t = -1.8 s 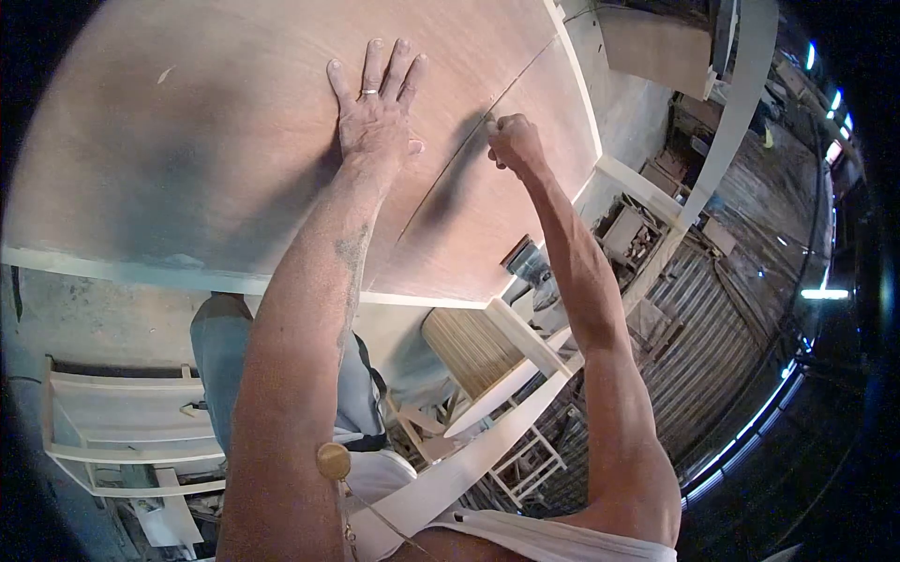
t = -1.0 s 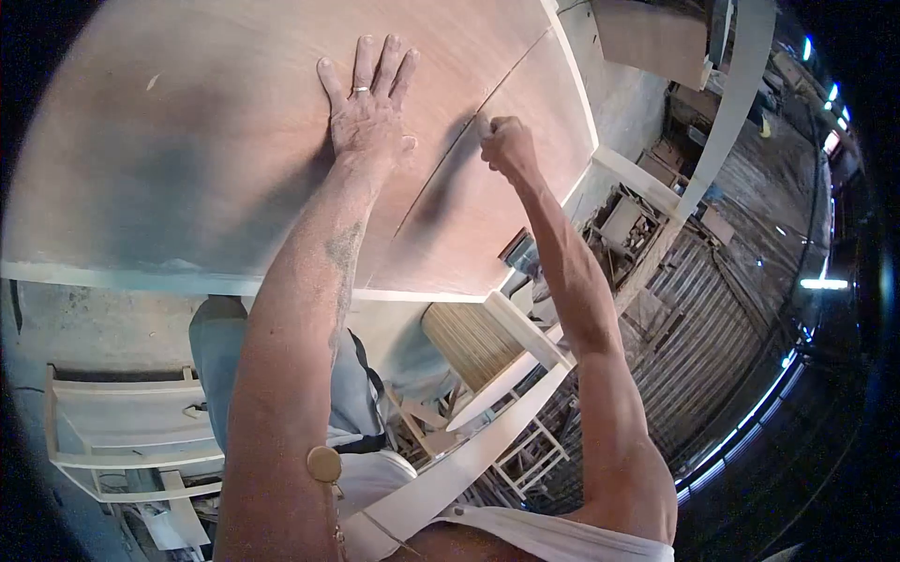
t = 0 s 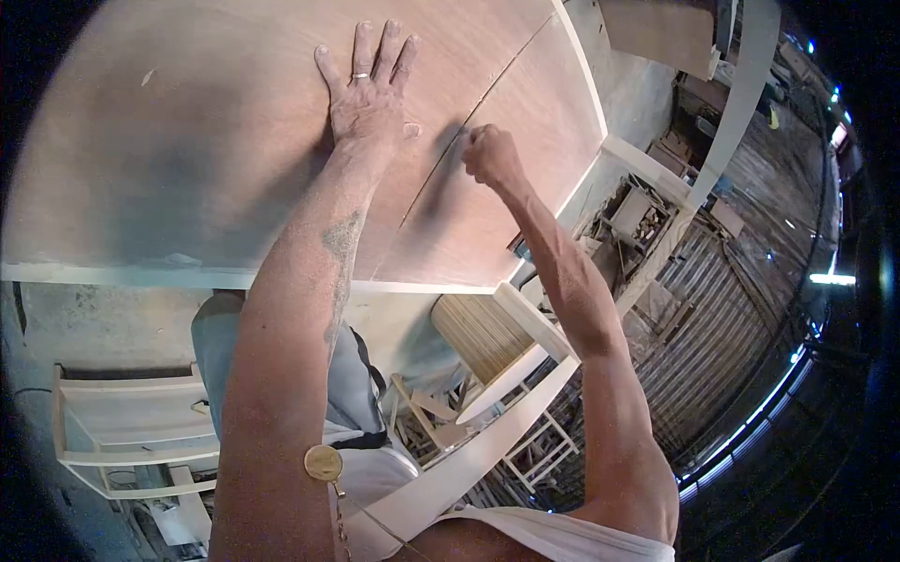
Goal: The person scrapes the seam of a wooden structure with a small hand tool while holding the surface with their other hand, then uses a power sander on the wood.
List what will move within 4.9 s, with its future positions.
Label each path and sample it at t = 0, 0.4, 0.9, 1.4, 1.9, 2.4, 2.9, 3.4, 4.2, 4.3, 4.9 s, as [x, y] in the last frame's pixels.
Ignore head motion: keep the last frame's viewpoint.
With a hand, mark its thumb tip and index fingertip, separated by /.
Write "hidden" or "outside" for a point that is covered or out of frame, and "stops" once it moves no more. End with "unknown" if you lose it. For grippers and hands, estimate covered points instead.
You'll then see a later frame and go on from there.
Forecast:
small hand scraper: [467, 136] [434, 178] [408, 223] [420, 202] [407, 227] [490, 158] [556, 53] [540, 54] [538, 52] [534, 51] [524, 49]
right hand: [461, 140]/[471, 152] [425, 181]/[434, 193] [408, 221]/[408, 226] [420, 201]/[426, 211] [401, 234]/[405, 243] [493, 160]/[492, 170] [558, 48]/[555, 61] [542, 61]/[545, 70] [543, 58]/[544, 67] [536, 54]/[541, 68] [520, 56]/[535, 72]

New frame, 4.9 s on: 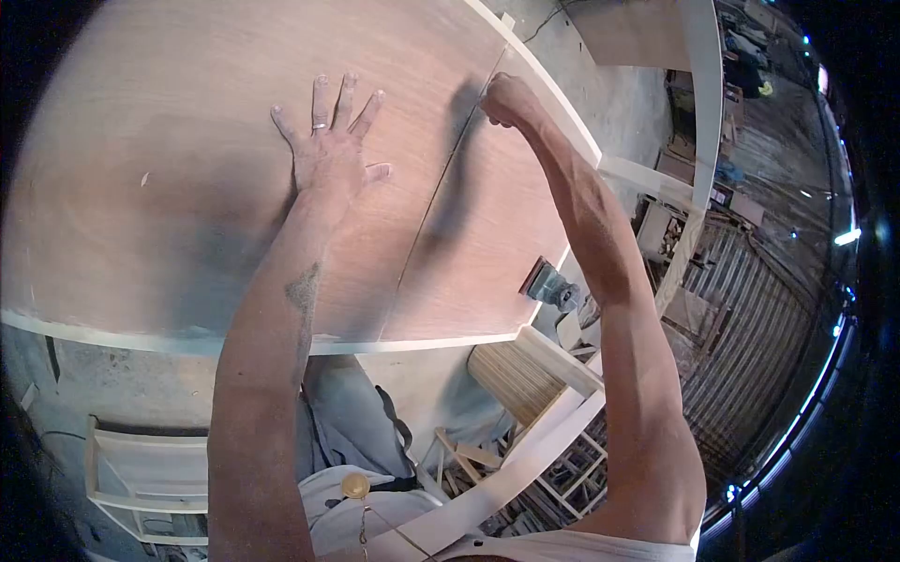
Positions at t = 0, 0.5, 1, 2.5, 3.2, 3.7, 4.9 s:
small hand scraper: [485, 93] [493, 88] [508, 51] [509, 68] [507, 60] [507, 56] [505, 53]
right hand: [483, 101]/[501, 113] [494, 90]/[504, 103] [502, 49]/[520, 61] [510, 65]/[505, 76] [505, 63]/[501, 66] [495, 62]/[500, 66] [494, 61]/[499, 59]

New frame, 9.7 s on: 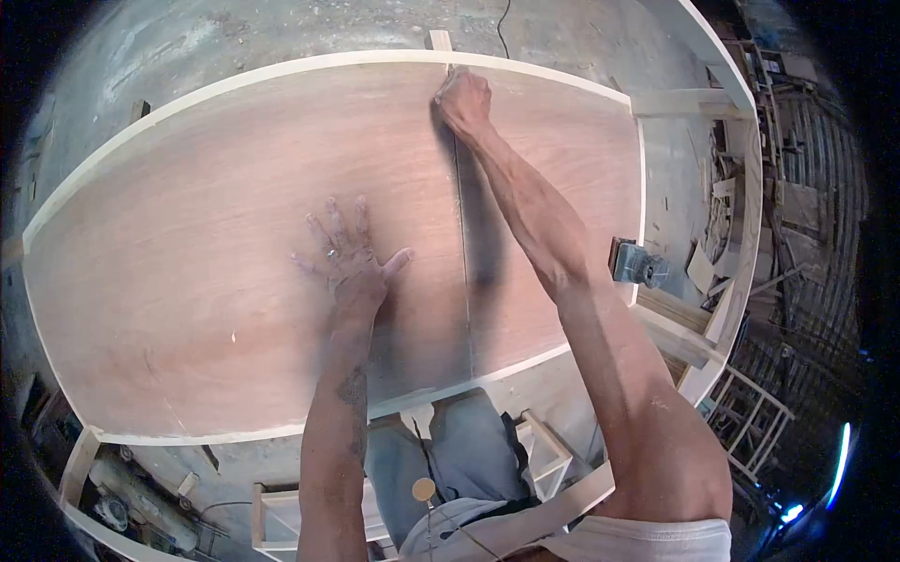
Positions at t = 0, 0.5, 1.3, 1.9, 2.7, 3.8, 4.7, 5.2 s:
right hand: [447, 90]/[453, 86] [453, 89]/[458, 86] [447, 86]/[452, 87] [459, 75]/[463, 80] [452, 70]/[456, 79] [448, 72]/[454, 81] [451, 81]/[452, 82] [452, 82]/[455, 82]

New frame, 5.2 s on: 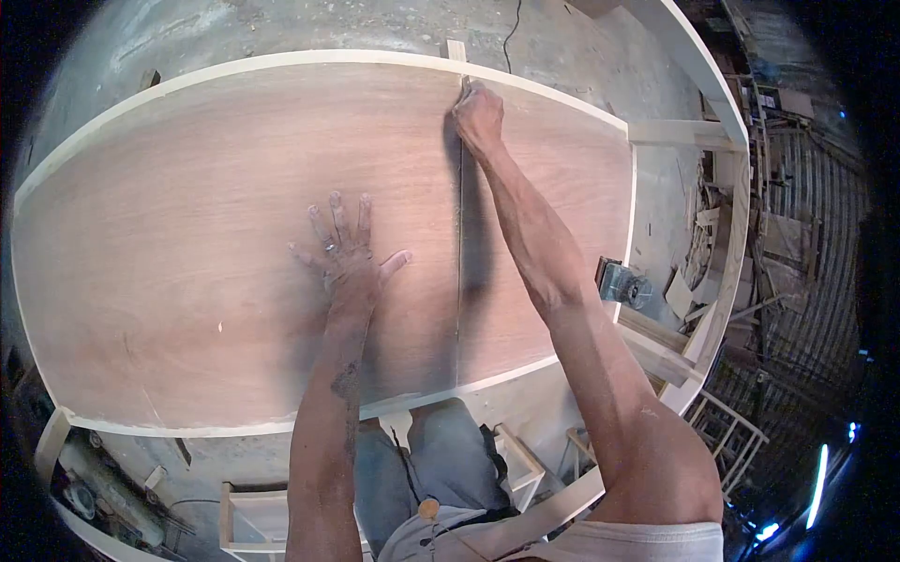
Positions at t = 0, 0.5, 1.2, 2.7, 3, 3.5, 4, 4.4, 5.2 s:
small hand scraper: [467, 84] [467, 85] [467, 85] hidden [501, 288] [480, 315] [470, 269] [469, 268] [464, 341]
right hand: [465, 92]/[467, 93] [466, 86]/[468, 94] [466, 92]/[468, 94] [478, 128]/[487, 133] [504, 288]/[505, 299] [481, 320]/[490, 320] [472, 272]/[488, 276] [467, 276]/[484, 282] [464, 349]/[474, 349]

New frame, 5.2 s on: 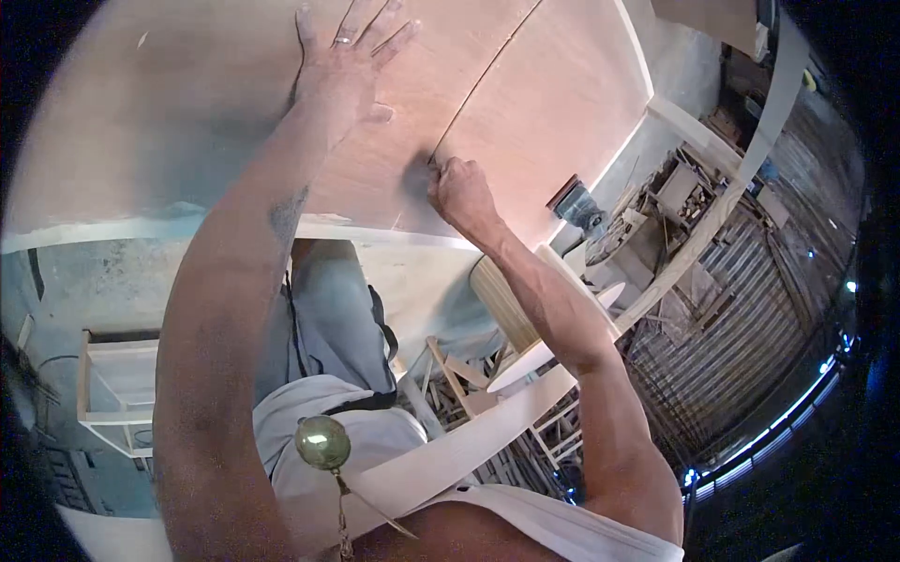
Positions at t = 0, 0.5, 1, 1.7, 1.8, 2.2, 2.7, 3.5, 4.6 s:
small hand scraper: [435, 169] [426, 189] [427, 194] [444, 196] [465, 204] [667, 436] [601, 365] [442, 219] [429, 185]
left hand: [376, 110]/[418, 24] [383, 113]/[416, 26] [370, 171]/[415, 91] [365, 175]/[414, 98] [368, 161]/[410, 98] [557, 196]/[562, 90] [423, 560]/[413, 544] [456, 160]/[464, 76] [451, 148]/[458, 73]
right hand: [432, 177]/[440, 183] [419, 194]/[425, 211] [426, 206]/[430, 212] [448, 213]/[447, 210] [471, 216]/[470, 214] [660, 445]/[655, 432] [452, 335]/[446, 337] [444, 231]/[437, 228] [432, 196]/[425, 199]

